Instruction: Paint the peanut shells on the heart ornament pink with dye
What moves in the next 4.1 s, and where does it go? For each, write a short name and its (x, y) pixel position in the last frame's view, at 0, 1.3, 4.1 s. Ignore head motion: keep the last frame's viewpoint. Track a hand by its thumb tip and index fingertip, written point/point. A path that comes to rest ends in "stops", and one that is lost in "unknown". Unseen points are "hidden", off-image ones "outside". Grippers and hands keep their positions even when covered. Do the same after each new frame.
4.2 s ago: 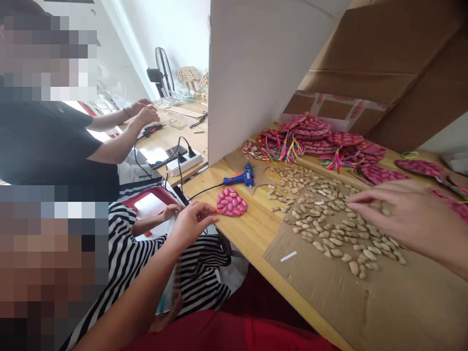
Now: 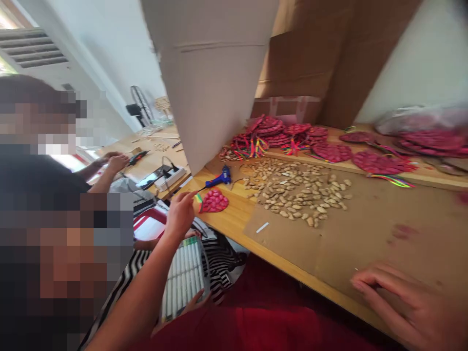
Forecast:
round pink peanut ornament with magenta tassel: (433, 142) (433, 142) outside
left hand: (194, 200)/(200, 194) outside/(417, 310) (381, 220)/(386, 214)

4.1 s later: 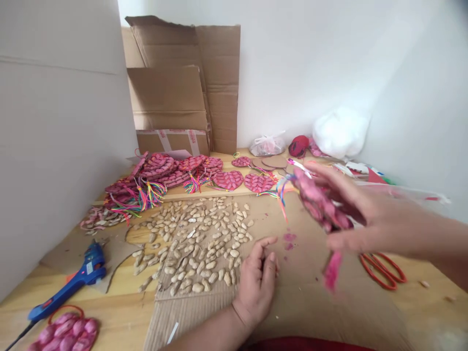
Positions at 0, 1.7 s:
round pink peanut ornament with magenta tassel: (320, 203) (287, 246)
right hand: (322, 240)/(309, 169) (283, 258)/(298, 210)

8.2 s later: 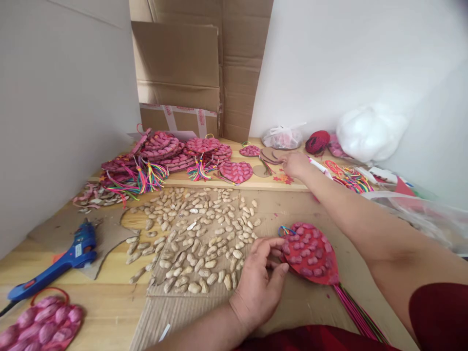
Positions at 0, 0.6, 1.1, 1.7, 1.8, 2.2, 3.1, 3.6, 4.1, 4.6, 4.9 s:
left hand: (283, 266)/(288, 243) (283, 267)/(286, 244) (282, 267)/(286, 243) (282, 266)/(286, 244) (282, 266)/(286, 244) (282, 266)/(287, 245) (283, 263)/(286, 245) (284, 264)/(285, 244) (289, 264)/(288, 240) (291, 265)/(284, 233) (290, 264)/(284, 234)
right hand: (278, 165)/(280, 159) (272, 164)/(273, 158) (273, 165)/(274, 158) (272, 164)/(273, 159) (272, 165)/(272, 160) (275, 166)/(276, 161) (317, 211)/(315, 216) (337, 273)/(331, 247) (339, 284)/(332, 254) (339, 281)/(330, 252) (342, 275)/(336, 251)

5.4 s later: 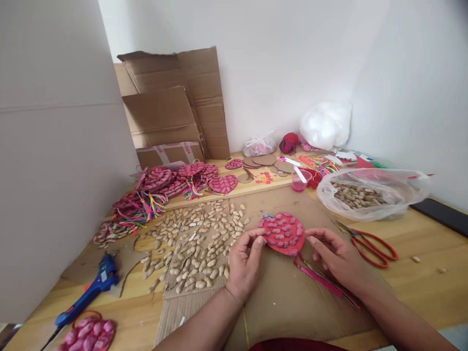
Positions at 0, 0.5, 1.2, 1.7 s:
left hand: (260, 237)/(264, 232) (265, 243)/(266, 267) (268, 245)/(266, 268) (269, 246)/(269, 268)
right hand: (309, 237)/(305, 234) (312, 237)/(322, 257) (311, 237)/(322, 258) (309, 239)/(320, 261)

